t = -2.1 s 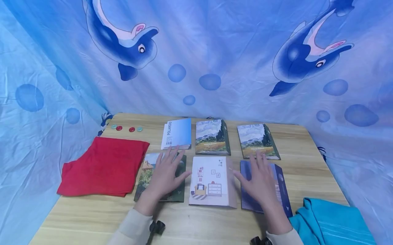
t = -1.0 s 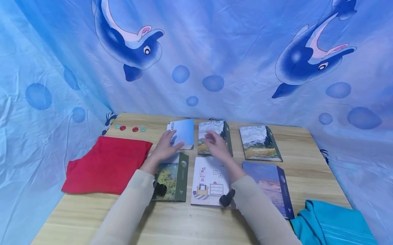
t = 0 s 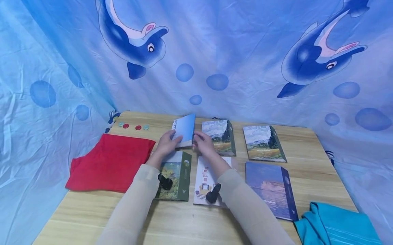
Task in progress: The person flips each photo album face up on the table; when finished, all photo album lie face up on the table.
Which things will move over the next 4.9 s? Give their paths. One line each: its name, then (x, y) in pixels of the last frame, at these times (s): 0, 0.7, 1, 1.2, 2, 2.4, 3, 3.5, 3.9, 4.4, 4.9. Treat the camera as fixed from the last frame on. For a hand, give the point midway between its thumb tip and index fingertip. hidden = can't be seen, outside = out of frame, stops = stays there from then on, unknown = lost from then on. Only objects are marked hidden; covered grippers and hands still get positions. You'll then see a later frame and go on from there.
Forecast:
wheat field painting photo album: (218, 138) (218, 138) (218, 138) (218, 138) (218, 138) (218, 138) (218, 138) (218, 137) (221, 136) (226, 134) (231, 132)
left hand: (174, 132) (180, 125) (181, 128) (176, 126) (171, 130) (188, 132) (205, 138) (211, 140) (218, 140) (223, 138) (228, 132)
right hand: (190, 134) (191, 130) (187, 131) (185, 134) (191, 136) (211, 131) (237, 134) (232, 141) (234, 140) (238, 135) (238, 128)

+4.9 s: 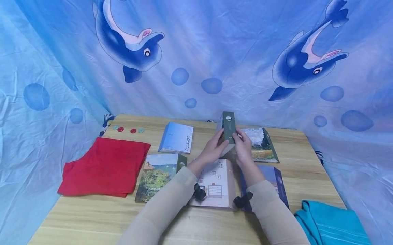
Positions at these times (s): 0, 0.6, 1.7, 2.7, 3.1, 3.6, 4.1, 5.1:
wheat field painting photo album: (226, 133) (222, 135) (218, 140) stops
left hand: (223, 133) (217, 133) (208, 132) unknown
right hand: (232, 130) (222, 136) (232, 135) (269, 143) (272, 145) (274, 141) (266, 131) (263, 146)

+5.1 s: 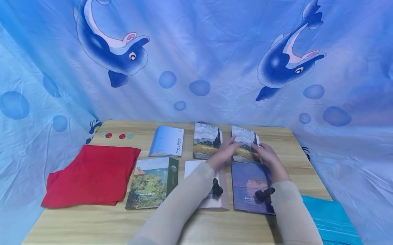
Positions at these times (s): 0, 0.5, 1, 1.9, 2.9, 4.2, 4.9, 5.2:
green coastal garden photo album: (153, 182) (153, 182) (153, 182) (153, 182) (157, 182) (174, 174) (161, 174) (159, 176)
left hand: (236, 138) (221, 136) (206, 142) (160, 166) (148, 178) (166, 166) (156, 168) (144, 170)
right hand: (252, 145) (247, 139) (234, 142) (197, 167) (168, 180) (178, 165) (163, 175) (164, 175)

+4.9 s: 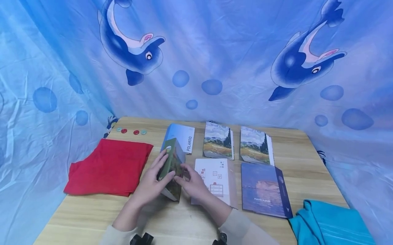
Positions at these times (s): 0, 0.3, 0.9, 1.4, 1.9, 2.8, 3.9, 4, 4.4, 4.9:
pale pink illustrated photo album: (214, 182) (214, 182) (214, 182) (214, 182) (213, 182) (217, 179) (220, 170) (217, 170) (208, 170) (213, 175)
left hand: (167, 163) (156, 165) (162, 165) (188, 168) (207, 183) (214, 193) (218, 183) (215, 180) (205, 176) (199, 177)
right hand: (174, 171) (175, 170) (181, 168) (211, 162) (225, 176) (232, 177) (224, 172) (223, 171) (213, 175) (218, 177)

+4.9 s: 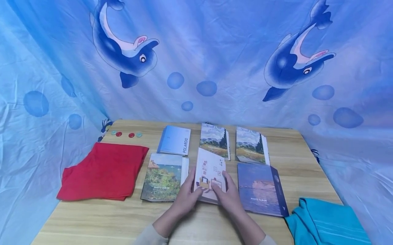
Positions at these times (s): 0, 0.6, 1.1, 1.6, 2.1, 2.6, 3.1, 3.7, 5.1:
purple seascape photo album: (262, 189) (262, 189) (262, 189) (262, 189) (260, 189) (259, 189) (259, 186) (262, 183) (255, 184)
left hand: (195, 178) (198, 177) (215, 179) (233, 188) (247, 195) (248, 199) (250, 198) (262, 195) (246, 190)
right hand: (215, 178) (220, 176) (238, 174) (263, 176) (273, 182) (271, 182) (273, 178) (276, 174) (260, 180)

